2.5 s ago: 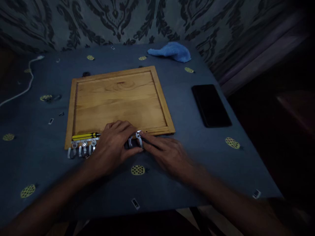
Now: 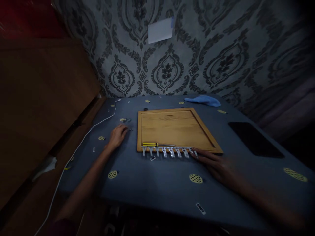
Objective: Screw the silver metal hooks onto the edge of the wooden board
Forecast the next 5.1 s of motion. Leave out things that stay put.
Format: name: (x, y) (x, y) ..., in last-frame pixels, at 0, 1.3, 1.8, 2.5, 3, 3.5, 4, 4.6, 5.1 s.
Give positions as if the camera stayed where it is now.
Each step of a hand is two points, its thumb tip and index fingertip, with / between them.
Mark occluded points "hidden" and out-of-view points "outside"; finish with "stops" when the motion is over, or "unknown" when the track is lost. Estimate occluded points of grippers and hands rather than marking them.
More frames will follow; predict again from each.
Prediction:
yellow and black screwdriver: (157, 144) (157, 144) (157, 144) (157, 144) (157, 144) (157, 144) (157, 144) (157, 145) (161, 139)
small dark screw: (130, 129) (145, 127) (188, 146) (188, 148) hidden hidden hidden hidden hidden
left hand: (130, 131)/(128, 127) (147, 129)/(146, 128) (191, 145)/(194, 142) (191, 146)/(195, 144) (188, 141)/(188, 139) (136, 134)/(133, 132) (133, 135)/(129, 132) (156, 145)/(153, 144) (160, 139)/(154, 138)

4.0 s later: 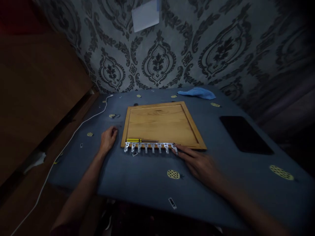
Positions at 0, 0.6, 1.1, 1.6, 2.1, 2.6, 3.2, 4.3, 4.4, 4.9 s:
yellow and black screwdriver: (140, 140) (138, 140) (140, 134) (161, 128) (175, 131) stops
left hand: (120, 131)/(118, 128) (138, 140)/(137, 140) (140, 134)/(136, 133) (163, 123)/(157, 114) (178, 128)/(181, 119) (177, 130)/(183, 120) (178, 129)/(183, 121) (181, 130)/(186, 120) (181, 130)/(185, 120) (178, 129)/(182, 118)
right hand: (187, 159)/(172, 152) (185, 158)/(171, 152) (186, 158)/(172, 153) (185, 159)/(171, 152) (183, 157)/(170, 150) (184, 158)/(171, 151) (184, 157)/(170, 147) stops

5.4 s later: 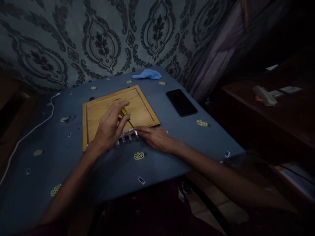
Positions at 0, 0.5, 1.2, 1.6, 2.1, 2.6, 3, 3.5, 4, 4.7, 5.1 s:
right hand: (145, 136)/(133, 131) (145, 137)/(133, 131) (145, 137)/(133, 131) (146, 137)/(133, 131) (146, 136)/(133, 132) (145, 136)/(134, 134) (146, 137)/(135, 135) (146, 137)/(136, 136) (145, 138)/(135, 137) (145, 138)/(136, 137) (141, 139)/(137, 139)

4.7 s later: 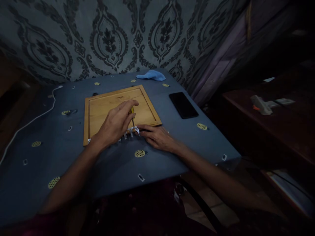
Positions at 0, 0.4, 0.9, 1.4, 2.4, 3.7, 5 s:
right hand: (146, 137)/(137, 135) (143, 137)/(138, 137) (139, 137)/(137, 138) stops

